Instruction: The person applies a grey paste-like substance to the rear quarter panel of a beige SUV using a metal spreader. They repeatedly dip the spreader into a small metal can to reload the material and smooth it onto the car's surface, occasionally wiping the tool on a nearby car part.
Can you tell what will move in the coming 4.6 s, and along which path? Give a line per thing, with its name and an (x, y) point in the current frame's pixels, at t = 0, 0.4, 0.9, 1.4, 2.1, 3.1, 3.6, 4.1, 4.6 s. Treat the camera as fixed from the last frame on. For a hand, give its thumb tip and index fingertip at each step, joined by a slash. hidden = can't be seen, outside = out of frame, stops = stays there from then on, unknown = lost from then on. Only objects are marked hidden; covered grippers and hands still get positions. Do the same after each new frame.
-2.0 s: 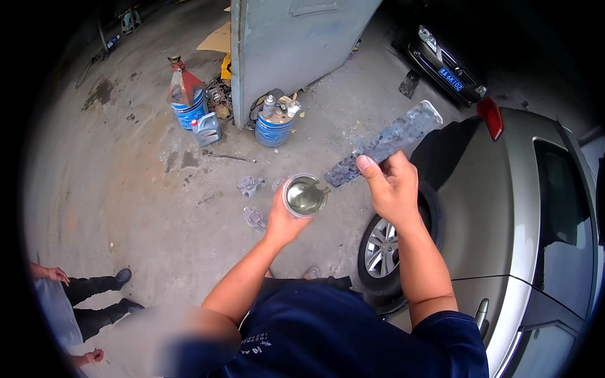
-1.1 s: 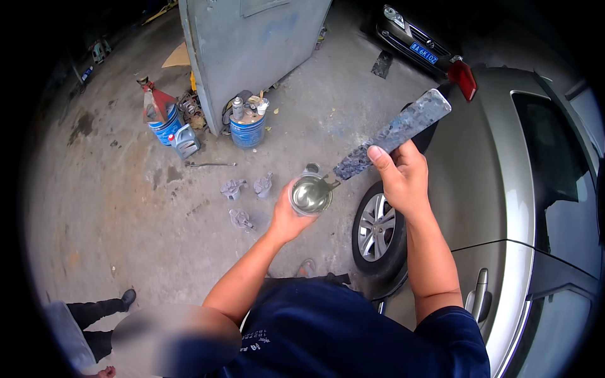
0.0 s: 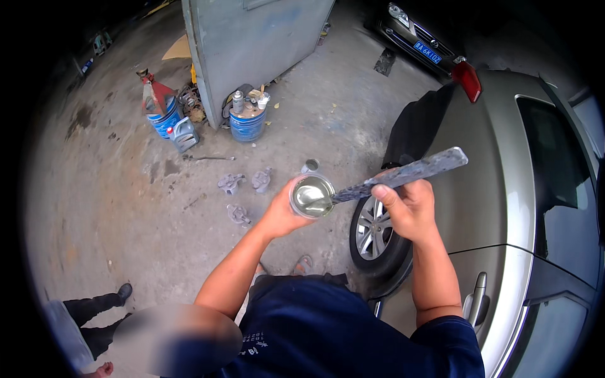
small clear paint cup: (312, 197) (321, 199) (324, 212) (327, 205) (333, 206) (337, 211) (340, 213) (372, 199) (414, 213)
paint-stained metal stirring stick: (386, 180) (399, 147) (397, 188) (410, 169) (388, 158) (375, 195) (422, 171) (452, 171) (479, 216)
left hand: (318, 216)/(310, 175) (324, 223)/(318, 181) (326, 235)/(329, 193) (330, 225)/(327, 185) (333, 228)/(331, 189) (337, 233)/(341, 191) (337, 234)/(345, 194) (371, 219)/(374, 184) (407, 229)/(420, 203)
right hand: (366, 188)/(371, 180) (384, 164)/(388, 161) (380, 196)/(382, 189) (392, 185)/(395, 180) (379, 178)/(382, 172) (373, 200)/(376, 194) (406, 184)/(404, 181) (435, 183)/(439, 178) (471, 214)/(472, 211)

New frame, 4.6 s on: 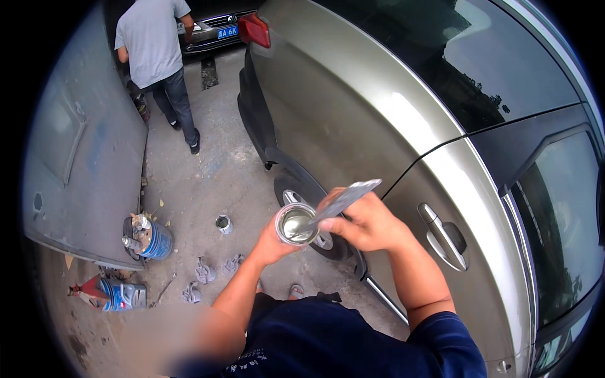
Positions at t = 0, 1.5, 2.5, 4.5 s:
small clear paint cup: (297, 225) (341, 224) (354, 213) (363, 209)
paint-stained metal stirring stick: (337, 204) (423, 178) (436, 180) (437, 181)
left hand: (304, 246)/(296, 208) (324, 242)/(356, 216) (351, 235)/(359, 199) (355, 231)/(369, 196)
right hand: (321, 218)/(323, 207) (388, 192)/(394, 191) (416, 188)/(421, 184) (408, 197)/(421, 208)

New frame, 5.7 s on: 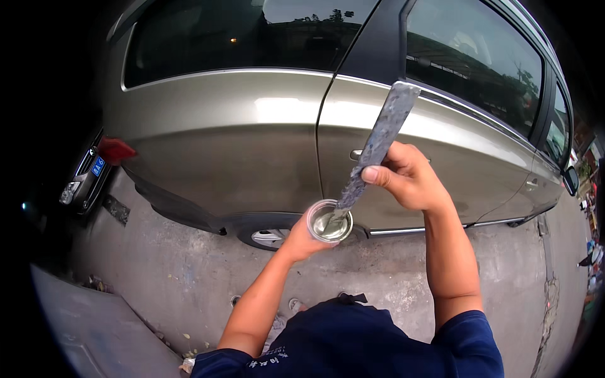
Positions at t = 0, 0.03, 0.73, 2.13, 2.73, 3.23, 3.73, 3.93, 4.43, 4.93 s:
small clear paint cup: (329, 222) (328, 219) (314, 179) (307, 165) (305, 166) (318, 175) (311, 175) (303, 167) (298, 161) (301, 161)
paint-stained metal stirring stick: (372, 154) (372, 141) (360, 128) (365, 140) (365, 139) (363, 120) (381, 109) stops
left hand: (336, 241)/(328, 204) (336, 238)/(326, 201) (329, 193)/(302, 167) (321, 172)/(293, 150) (320, 170)/(292, 150) (335, 183)/(306, 165) (330, 178)/(297, 169) (323, 168)/(288, 164) (319, 159)/(282, 161) (321, 159)/(286, 160)
right hand: (354, 175)/(352, 167) (365, 155)/(360, 149) (358, 124)/(359, 125) (404, 128)/(399, 123) (403, 128)/(399, 125) (358, 129)/(359, 125) (383, 102)/(378, 104) (387, 98)/(381, 100) (393, 100)/(386, 101) (394, 102)/(387, 103)

